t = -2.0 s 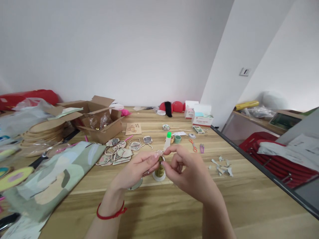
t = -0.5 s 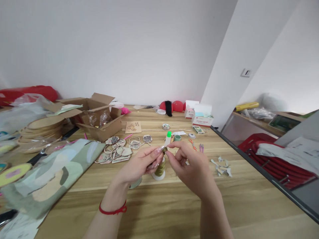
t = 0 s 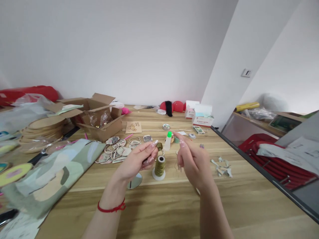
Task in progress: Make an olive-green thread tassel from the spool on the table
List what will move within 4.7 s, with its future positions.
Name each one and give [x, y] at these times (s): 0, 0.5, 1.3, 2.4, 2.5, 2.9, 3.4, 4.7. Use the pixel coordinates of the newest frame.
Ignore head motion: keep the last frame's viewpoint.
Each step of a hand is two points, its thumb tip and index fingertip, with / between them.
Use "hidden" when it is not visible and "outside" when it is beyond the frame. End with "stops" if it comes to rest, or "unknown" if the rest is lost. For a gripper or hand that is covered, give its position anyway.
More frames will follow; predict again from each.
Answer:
right hand: [182, 143]/[170, 139] [158, 160]/[158, 138] [160, 164]/[162, 166] [163, 173]/[159, 183] [164, 173]/[161, 183] [168, 167]/[163, 168] [165, 161]/[162, 157] [165, 158]/[161, 151]

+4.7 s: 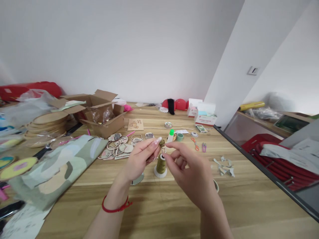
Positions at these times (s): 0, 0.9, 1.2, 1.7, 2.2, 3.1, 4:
right hand: [169, 156]/[165, 148] [170, 157]/[166, 152] [169, 157]/[165, 151] [168, 158]/[165, 151] [168, 157]/[166, 151] [169, 157]/[166, 152] [171, 154]/[170, 151]

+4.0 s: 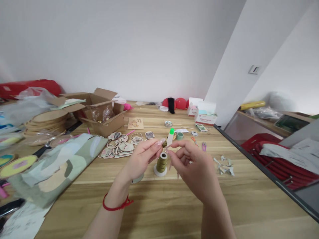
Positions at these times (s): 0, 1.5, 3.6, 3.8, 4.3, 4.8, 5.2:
olive-green thread tassel: [163, 145] [135, 135] [91, 127] [108, 129] [147, 138] [154, 146] [150, 140]
left hand: [163, 142]/[156, 158] [138, 131]/[136, 143] [88, 127]/[94, 139] [108, 127]/[109, 142] [144, 136]/[140, 155] [151, 142]/[143, 160] [149, 137]/[143, 156]
right hand: [171, 153]/[171, 150] [258, 136]/[251, 133] unknown

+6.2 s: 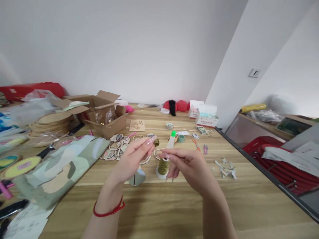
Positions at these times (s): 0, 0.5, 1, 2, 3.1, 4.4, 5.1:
olive-green thread tassel: [156, 143] [157, 145] [158, 146] [151, 140] [129, 132] [105, 128] [109, 129]
left hand: [152, 140]/[148, 157] [152, 141]/[148, 158] [154, 142]/[148, 159] [149, 137]/[143, 154] [126, 126]/[124, 144] [102, 125]/[98, 140] [106, 126]/[102, 140]
right hand: [166, 155]/[158, 154] [160, 158]/[156, 156] [163, 157]/[158, 155] [190, 141]/[187, 138] [217, 136]/[217, 136] [256, 140]/[254, 142] [260, 146]/[244, 148]

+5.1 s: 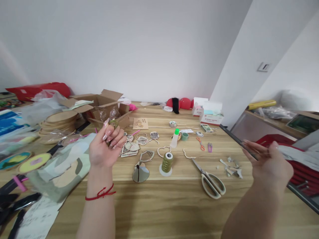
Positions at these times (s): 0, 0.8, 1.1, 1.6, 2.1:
olive-green thread tassel: [113, 127] [123, 128] [130, 128] [131, 131] [127, 130]
large white-handled scissors: [209, 179] [209, 179] [209, 179] [207, 178] [224, 185]
left hand: [110, 124]/[106, 138] [120, 124]/[117, 139] [126, 124]/[123, 141] [129, 124]/[125, 143] [125, 125]/[121, 144]
right hand: [269, 145]/[251, 147] [202, 155]/[204, 153] [210, 160]/[210, 161] [218, 194]/[215, 187] [222, 189]/[227, 196]

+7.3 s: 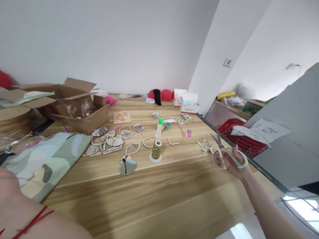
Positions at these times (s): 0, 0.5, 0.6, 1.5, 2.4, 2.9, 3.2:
olive-green thread tassel: hidden hidden hidden [107, 123] [139, 128] [126, 125] [118, 123]
large white-handled scissors: [226, 152] [234, 156] [233, 156] [202, 165] stops
right hand: [234, 146]/[221, 157] [247, 153]/[234, 167] [238, 153]/[227, 163] [188, 156]/[191, 160] [159, 142]/[160, 144] [199, 123]/[196, 126] unknown

